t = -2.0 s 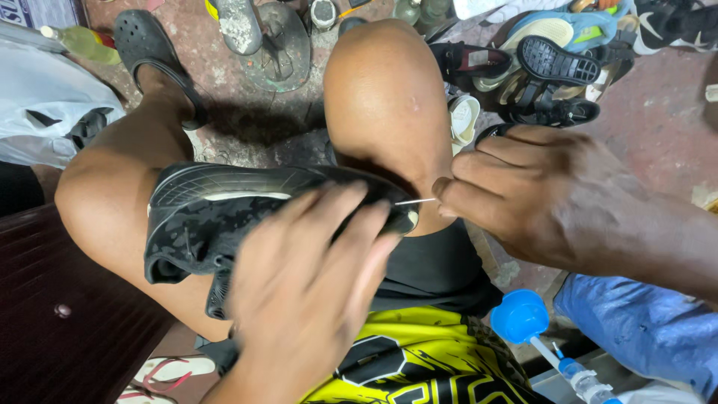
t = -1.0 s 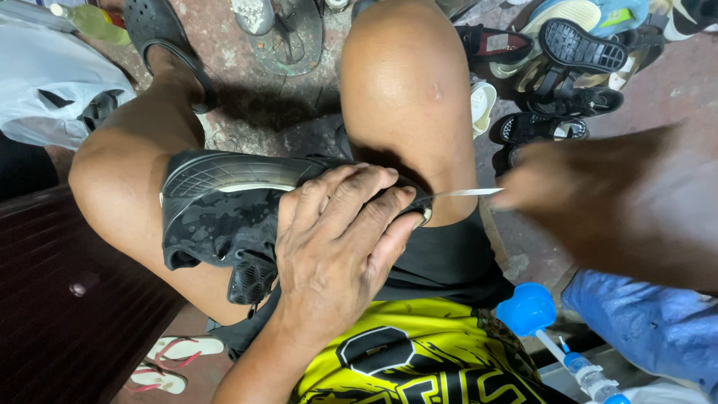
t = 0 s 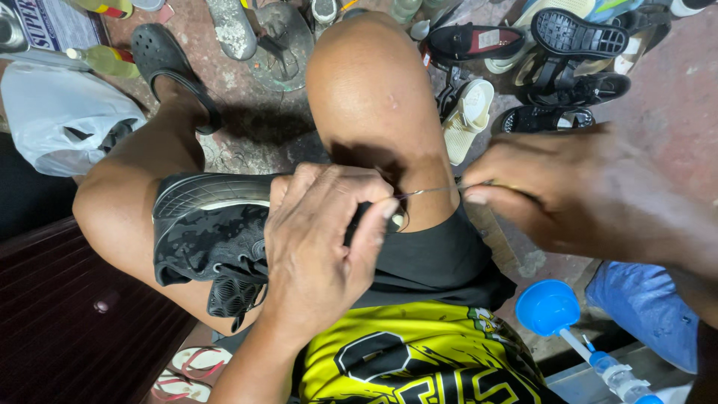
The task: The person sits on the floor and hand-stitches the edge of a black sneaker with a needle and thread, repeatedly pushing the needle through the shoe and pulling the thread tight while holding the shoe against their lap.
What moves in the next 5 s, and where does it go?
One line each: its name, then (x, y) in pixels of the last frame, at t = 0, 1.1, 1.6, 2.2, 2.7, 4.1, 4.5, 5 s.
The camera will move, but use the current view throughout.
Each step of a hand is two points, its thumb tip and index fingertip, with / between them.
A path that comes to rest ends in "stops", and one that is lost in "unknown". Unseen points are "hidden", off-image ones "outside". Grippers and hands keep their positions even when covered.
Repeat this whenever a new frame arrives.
black sneaker: (256, 222) (207, 249) (237, 236) (217, 211) (221, 197) (198, 194) (187, 199) (211, 191)
stitching awl with yellowish handle: (477, 185) (490, 205) (499, 210) (447, 203) (412, 199) (386, 157) (351, 158) (375, 164)
black thread: (404, 198) (408, 213) (407, 235) (388, 181) (392, 163) (201, 279) (121, 293) (371, 111)
left hand: (392, 205)/(385, 194) (315, 219)/(319, 190) (398, 255)/(401, 160) (389, 231)/(340, 113) (376, 217)/(346, 108) (53, 320)/(45, 350) (77, 315)/(70, 316) (209, 264)/(203, 267)
right hand: (484, 203)/(481, 187) (461, 199)/(465, 199) (444, 218)/(450, 214) (503, 99)/(495, 74) (408, 215)/(386, 161) (336, 198)/(325, 140) (308, 195)/(297, 137) (329, 201)/(315, 144)

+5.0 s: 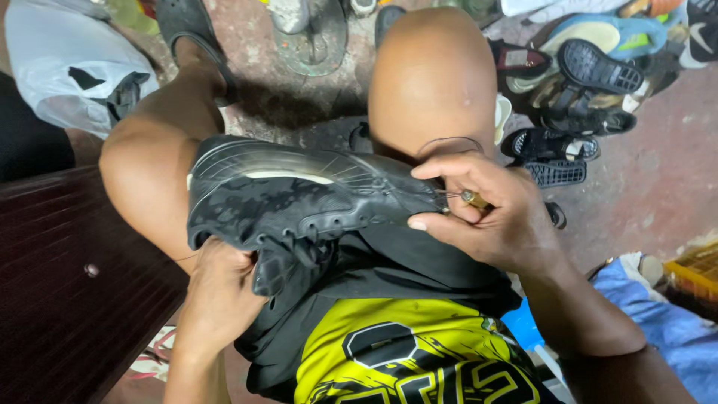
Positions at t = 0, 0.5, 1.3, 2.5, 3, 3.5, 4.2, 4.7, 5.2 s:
black sneaker: (305, 196) (308, 203) (299, 207) (291, 204) (303, 198) (304, 202) (293, 199) (293, 203) (283, 210)
stitching awl with yellowish handle: (472, 200) (512, 201) (543, 189) hidden (609, 162) (464, 213) (433, 214) (428, 217) (418, 232)
black thread: (449, 144) (454, 142) (483, 204) hidden (464, 193) (198, 251) (181, 248) (177, 252) (162, 270)
left hand: (282, 259)/(274, 261) (287, 235)/(275, 210) (282, 260)/(282, 239) (271, 279)/(261, 229) (288, 295)/(284, 238) (302, 282)/(293, 226) (302, 279)/(288, 215) (301, 277)/(287, 225) (292, 286)/(296, 280)
right hand: (420, 223)/(421, 174) (500, 238)/(464, 150) (523, 194)/(519, 216) (476, 158)/(469, 179) (640, 126)/(585, 142) (494, 224)/(480, 202) (463, 227)/(448, 205) (461, 231)/(443, 212) (481, 277)/(434, 225)

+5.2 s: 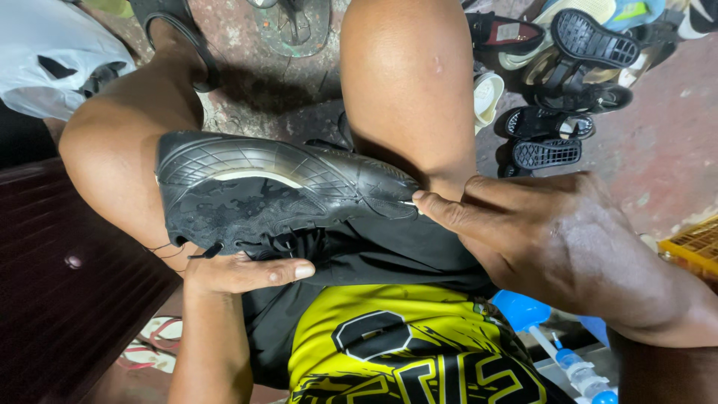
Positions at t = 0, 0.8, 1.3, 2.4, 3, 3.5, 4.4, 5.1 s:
black sneaker: (280, 191) (279, 194) (274, 195) (274, 196) (255, 214) (289, 210) (291, 184) (310, 186)
stitching awl with yellowish handle: (413, 204) (409, 210) (404, 212) (397, 206) (425, 210) (458, 215) hidden (495, 178)
black thread: (166, 251) (165, 256) (157, 257) (145, 266) (113, 292) (184, 283) (161, 264) (161, 264)
left hand: (292, 265)/(297, 258) (287, 259)/(291, 249) (280, 258)/(285, 246) (274, 285)/(284, 261) (271, 279)/(279, 220) (118, 304)/(153, 323) (269, 234)/(262, 279) (259, 262)/(232, 265)
right hand: (473, 245)/(428, 197) (468, 238)/(423, 201) (469, 235)/(425, 205) (468, 257)/(440, 212) (403, 228)/(400, 206) (481, 239)/(472, 211) (481, 197)/(528, 166) (547, 210)/(510, 183)

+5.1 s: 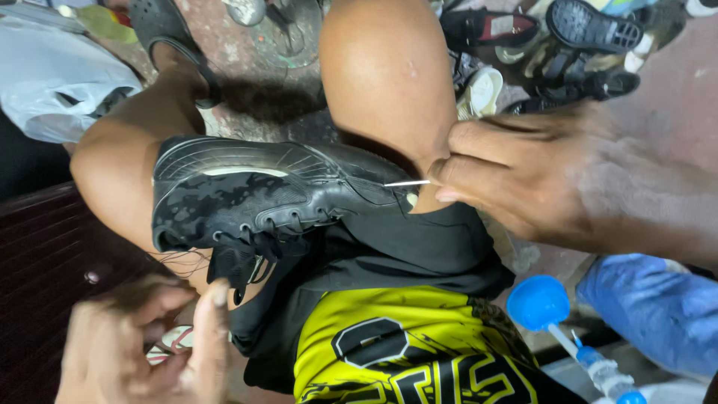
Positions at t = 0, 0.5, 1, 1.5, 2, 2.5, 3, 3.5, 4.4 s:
black sneaker: (278, 196) (242, 202) (237, 201) (251, 195) (272, 208) (244, 235) (227, 236) (241, 218) (253, 177)
stitching awl with yellowish handle: (426, 182) (424, 204) (480, 187) (440, 199) (442, 224) (422, 243) (413, 243) (424, 231) (389, 204)
black thread: (179, 261) (179, 261) (425, 191) (172, 247) stops
left hand: (247, 259)/(227, 263) (381, 221)/(370, 178) (376, 213)/(363, 169) (372, 222)/(353, 187) (369, 253)/(328, 234) (328, 280)/(289, 262) (320, 270)/(276, 267) (334, 254)/(295, 237) (367, 208)/(345, 191)
right hand: (469, 205)/(438, 185) (436, 203)/(428, 204) (495, 208)/(483, 208) (395, 233)/(408, 184) (391, 253)/(400, 214) (367, 270)/(372, 232) (357, 268)/(363, 231) (365, 257)/(373, 214) (430, 209)/(401, 193)

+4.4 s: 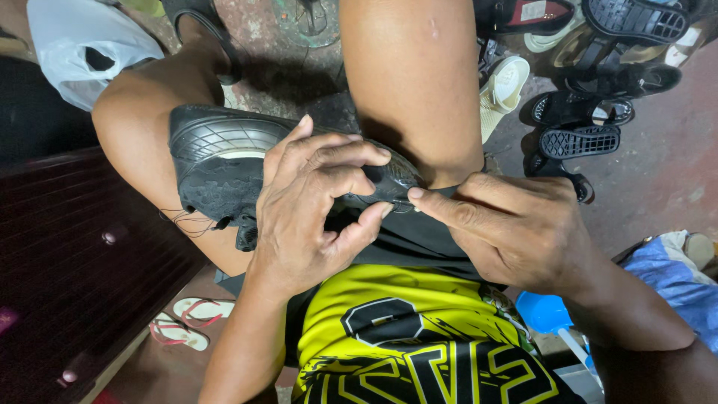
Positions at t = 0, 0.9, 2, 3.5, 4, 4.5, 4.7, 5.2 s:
black sneaker: (269, 168) (259, 160) (291, 185) (299, 147) (284, 140) (274, 150) (278, 171) (280, 180)
stitching awl with yellowish handle: (408, 204) (402, 191) (425, 201) (418, 172) (429, 183) (445, 198) (451, 221) (451, 241)
black thread: (185, 221) (185, 221) (185, 221) (194, 230) (184, 227) (177, 233) hidden hidden
left hand: (384, 207)/(363, 188) (382, 197)/(363, 179) (237, 261)/(216, 252) (309, 220)/(322, 210) (307, 216)/(324, 195) (279, 233)/(289, 158) (270, 241)/(280, 164) (257, 254)/(268, 171)
right hand: (451, 213)/(422, 194) (460, 224)/(422, 185) (514, 261)/(443, 196) (468, 204)/(437, 173) (421, 179)/(418, 171) (430, 213)/(421, 179) (429, 235)/(428, 211) (430, 256)/(436, 230)

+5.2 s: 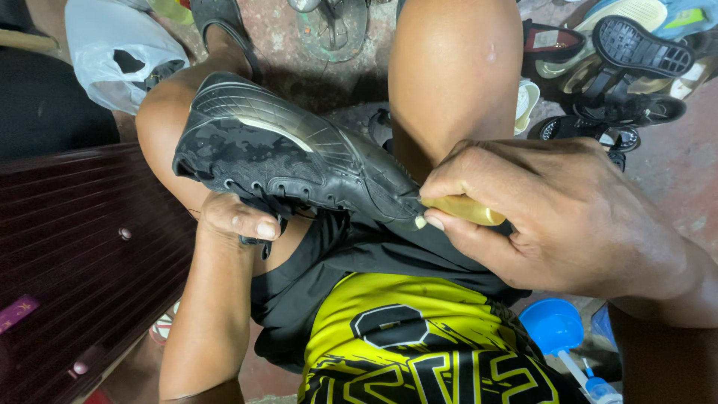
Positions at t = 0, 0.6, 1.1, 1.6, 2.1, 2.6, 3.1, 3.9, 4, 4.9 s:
black sneaker: (294, 155) (293, 135) (242, 123) (246, 140) (269, 144) (288, 159) (286, 174) (297, 170) stops
stitching awl with yellowish handle: (461, 209) (428, 164) (464, 144) (464, 144) (464, 144) (464, 144) (441, 152) (409, 164) (408, 164) hidden
black thread: hidden hidden (221, 205) (197, 204) (202, 219) hidden hidden hidden hidden hidden
left hand: (267, 224)/(283, 146) (247, 138)/(280, 165) (229, 208)/(207, 180) (86, 221)/(63, 221) (195, 238)/(183, 235) (272, 228)/(261, 230) (276, 229)/(276, 221) (285, 207)/(289, 200) (283, 205)/(288, 196) (280, 201)/(287, 189)
right hand: (440, 222)/(448, 195) (445, 180)/(443, 156) (259, 209)/(181, 175) (296, 208)/(278, 205) (312, 246)/(290, 236) (302, 284)/(300, 268) (381, 238)/(325, 214) (453, 193)/(449, 172) (459, 187)/(451, 172) (429, 173)/(420, 151)

